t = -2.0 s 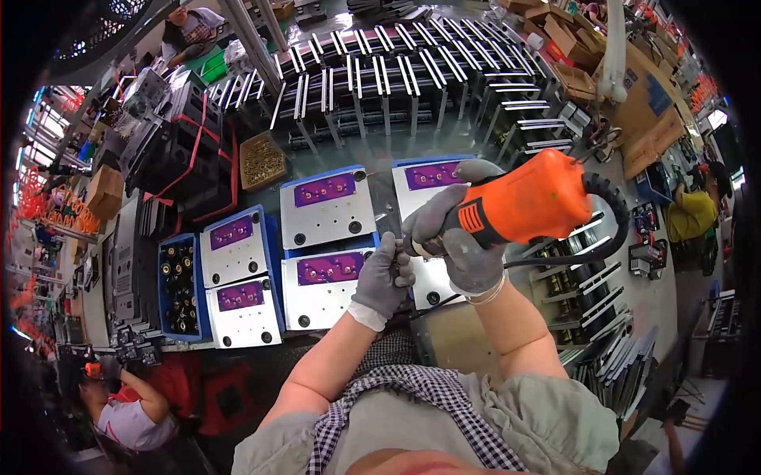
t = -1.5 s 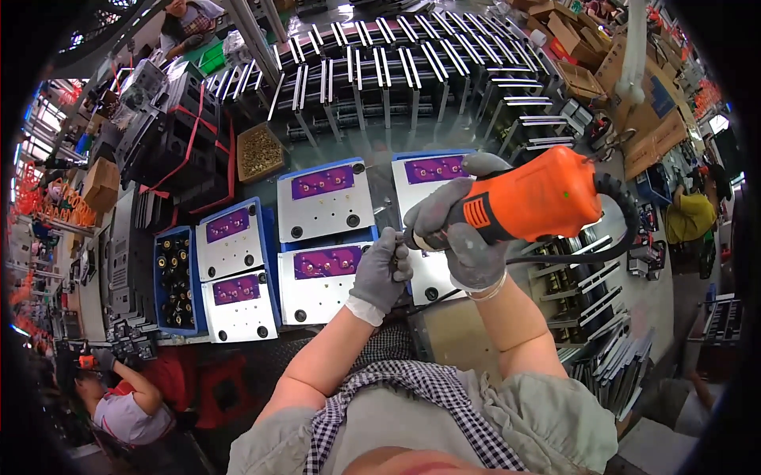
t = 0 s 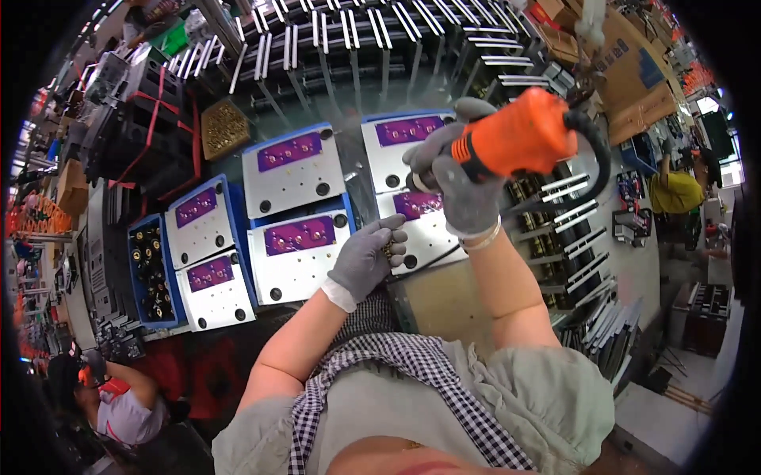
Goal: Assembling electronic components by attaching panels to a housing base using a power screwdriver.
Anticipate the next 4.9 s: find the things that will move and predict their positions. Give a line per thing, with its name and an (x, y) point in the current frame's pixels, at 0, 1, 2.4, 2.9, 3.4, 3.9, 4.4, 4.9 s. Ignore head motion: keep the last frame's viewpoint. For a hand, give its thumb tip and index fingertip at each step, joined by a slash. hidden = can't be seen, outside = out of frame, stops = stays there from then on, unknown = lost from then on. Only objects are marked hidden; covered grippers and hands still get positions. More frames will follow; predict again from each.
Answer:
orange power screwdriver: (497, 144) (425, 146) (479, 150) (478, 148) (508, 83) (500, 81) (484, 76) (490, 112)
handful of small brass screws: (388, 249) (394, 267) hidden (374, 224) (396, 231) (395, 231) (395, 235) hidden
left hand: (386, 225)/(401, 219) (392, 240)/(400, 233) (351, 192)/(369, 208) (362, 191)/(381, 199) (394, 209)/(409, 202) (395, 212)/(409, 205) (395, 208)/(403, 203) (367, 176)/(380, 184)
right hand: (425, 163)/(456, 105) (378, 166)/(401, 133) (404, 181)/(423, 104) (405, 175)/(426, 106) (466, 85)/(486, 78) (461, 85)/(481, 74) (450, 82)/(475, 73) (425, 133)/(442, 73)

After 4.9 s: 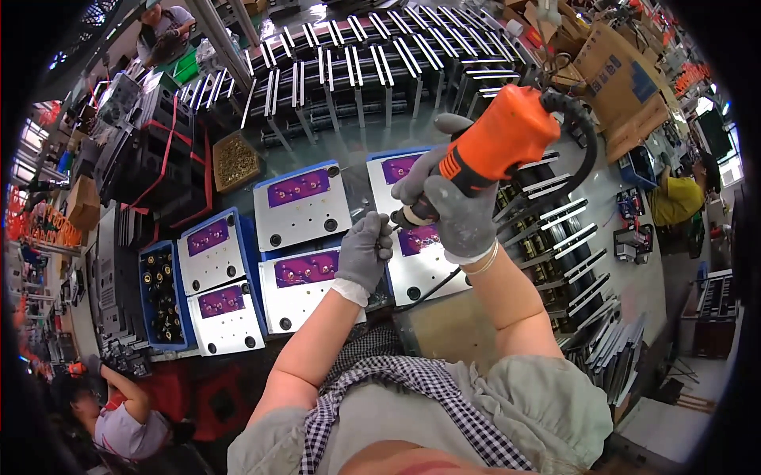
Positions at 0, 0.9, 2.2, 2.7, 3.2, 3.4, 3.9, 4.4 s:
orange power screwdriver: (483, 153) (481, 168) (484, 171) stops
left hand: (372, 212)/(385, 220) (370, 217)/(383, 233) (364, 214)/(380, 236) (362, 212)/(376, 241) (360, 211)/(370, 249) (362, 211)/(371, 249) (365, 213)/(376, 247) (372, 218)/(380, 225)
right hand: (423, 177)/(439, 117) (407, 205)/(427, 133) (409, 209)/(428, 130) (412, 206)/(432, 130) (411, 200)/(432, 123) (408, 199)/(433, 121) (405, 201)/(429, 130) (412, 199)/(434, 124)

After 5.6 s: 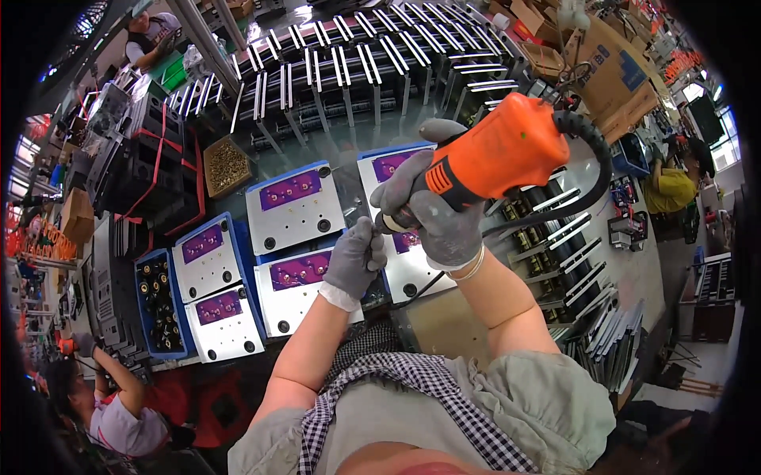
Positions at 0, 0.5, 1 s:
orange power screwdriver: (482, 162) (475, 137) (423, 104)
left hand: (362, 217)/(375, 233) (373, 221)/(402, 230) (391, 235)/(412, 242)
right hand: (409, 198)/(423, 119) (406, 157)/(427, 115) (382, 124)/(402, 100)

